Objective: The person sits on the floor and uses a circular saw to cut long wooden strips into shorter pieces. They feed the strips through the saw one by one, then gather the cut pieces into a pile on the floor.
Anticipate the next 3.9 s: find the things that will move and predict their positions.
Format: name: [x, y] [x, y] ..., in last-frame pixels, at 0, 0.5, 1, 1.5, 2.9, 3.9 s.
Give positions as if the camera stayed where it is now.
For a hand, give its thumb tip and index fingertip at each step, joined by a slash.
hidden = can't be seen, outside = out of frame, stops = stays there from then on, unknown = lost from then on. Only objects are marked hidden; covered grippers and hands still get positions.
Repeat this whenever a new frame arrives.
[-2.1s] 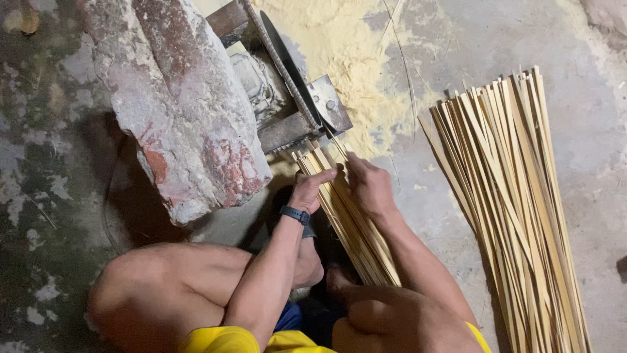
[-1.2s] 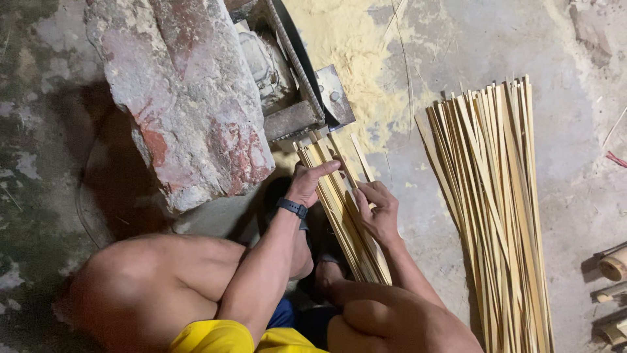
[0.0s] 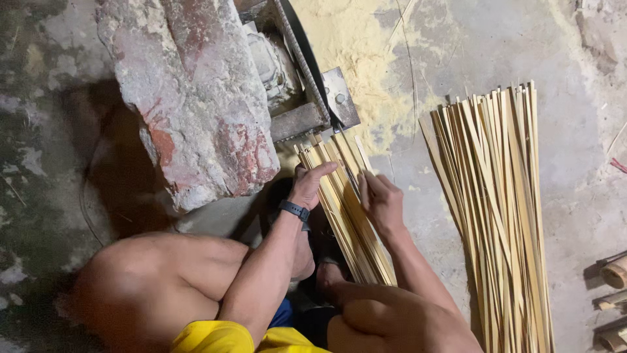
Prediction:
right hand: [362, 176]/[360, 174] [349, 154]/[347, 143] [358, 171]/[355, 160] [363, 178]/[363, 159] [365, 196]/[366, 189] [368, 184]/[369, 171]

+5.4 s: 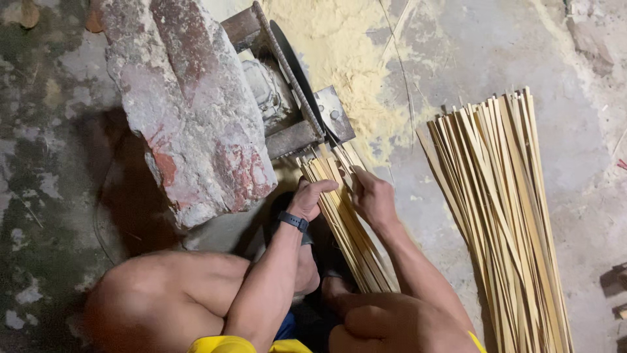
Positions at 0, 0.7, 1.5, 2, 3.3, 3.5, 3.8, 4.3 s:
left hand: [333, 184]/[335, 177] [322, 189]/[339, 165] [337, 187]/[338, 181] [338, 186]/[339, 177] [334, 187]/[334, 180] [332, 182]/[331, 178] [333, 186]/[333, 180] [333, 184]/[337, 178]
right hand: [360, 184]/[357, 181] [349, 234]/[363, 209] [364, 188]/[362, 187] [371, 211]/[378, 196] [355, 185]/[353, 158] [345, 175]/[345, 151] [370, 201]/[376, 190] [360, 197]/[358, 188]

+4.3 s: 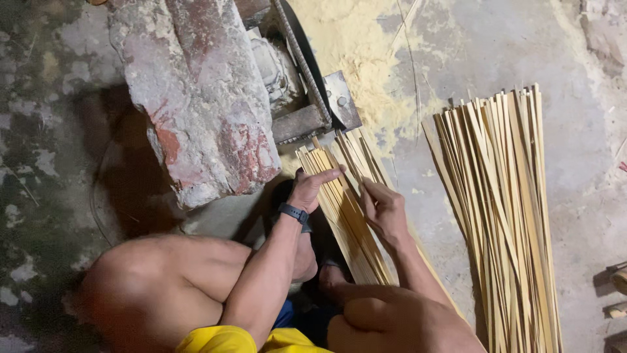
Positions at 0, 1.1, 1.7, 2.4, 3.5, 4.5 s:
right hand: [364, 188]/[362, 178] [360, 169]/[359, 165] [361, 198]/[362, 187] [366, 187]/[369, 170] [364, 181]/[360, 169] [370, 198]/[372, 188]

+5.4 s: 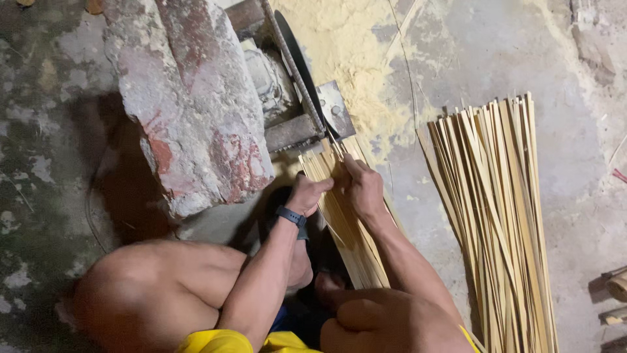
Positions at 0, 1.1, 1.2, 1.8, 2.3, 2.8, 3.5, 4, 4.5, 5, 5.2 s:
right hand: [348, 176]/[343, 158] [361, 191]/[358, 169] [364, 203]/[367, 187] [388, 222]/[386, 219] [383, 212]/[391, 199] [362, 199]/[361, 195] [361, 210]/[367, 193] [349, 176]/[346, 158] [352, 212]/[351, 201] [368, 202]/[360, 185] [352, 182]/[347, 162]

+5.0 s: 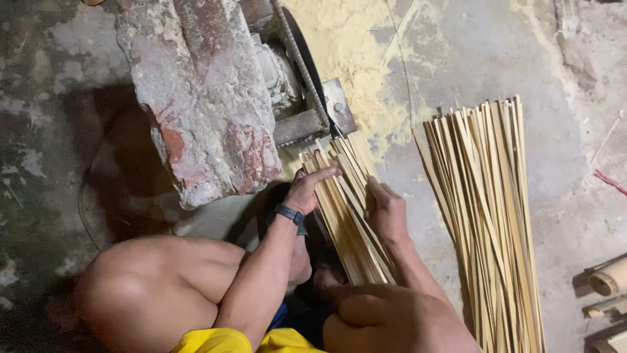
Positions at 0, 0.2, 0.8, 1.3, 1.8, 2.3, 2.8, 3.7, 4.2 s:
left hand: [330, 174]/[333, 169] [333, 175]/[335, 166] [338, 172]/[338, 175] [332, 175]/[331, 169] [338, 175]/[337, 166] [336, 173]/[321, 168] [335, 171]/[331, 168] stops
right hand: [371, 196]/[364, 179] [356, 176]/[351, 156] [364, 199]/[361, 183] [349, 169]/[347, 149] [362, 191]/[358, 180] [364, 181]/[362, 164] [361, 185]/[358, 178] [360, 184]/[354, 170] [360, 196]/[366, 179]

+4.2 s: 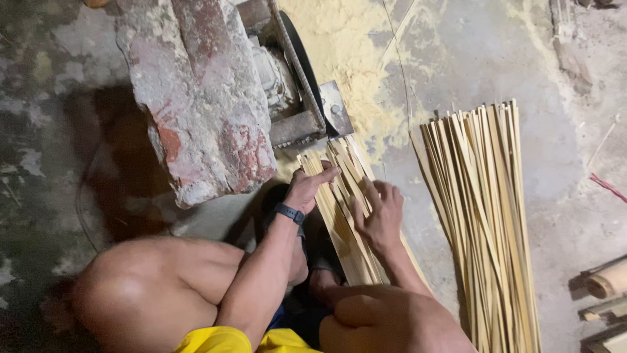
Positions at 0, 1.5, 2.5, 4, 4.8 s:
left hand: [335, 172]/[332, 168] [332, 167]/[323, 160] [331, 169]/[332, 165] [334, 169]/[325, 170] [333, 173]/[316, 167]
right hand: [356, 198]/[361, 181] [346, 167]/[343, 157] [355, 185]/[350, 181] [361, 184]/[359, 168] [360, 183]/[360, 168]

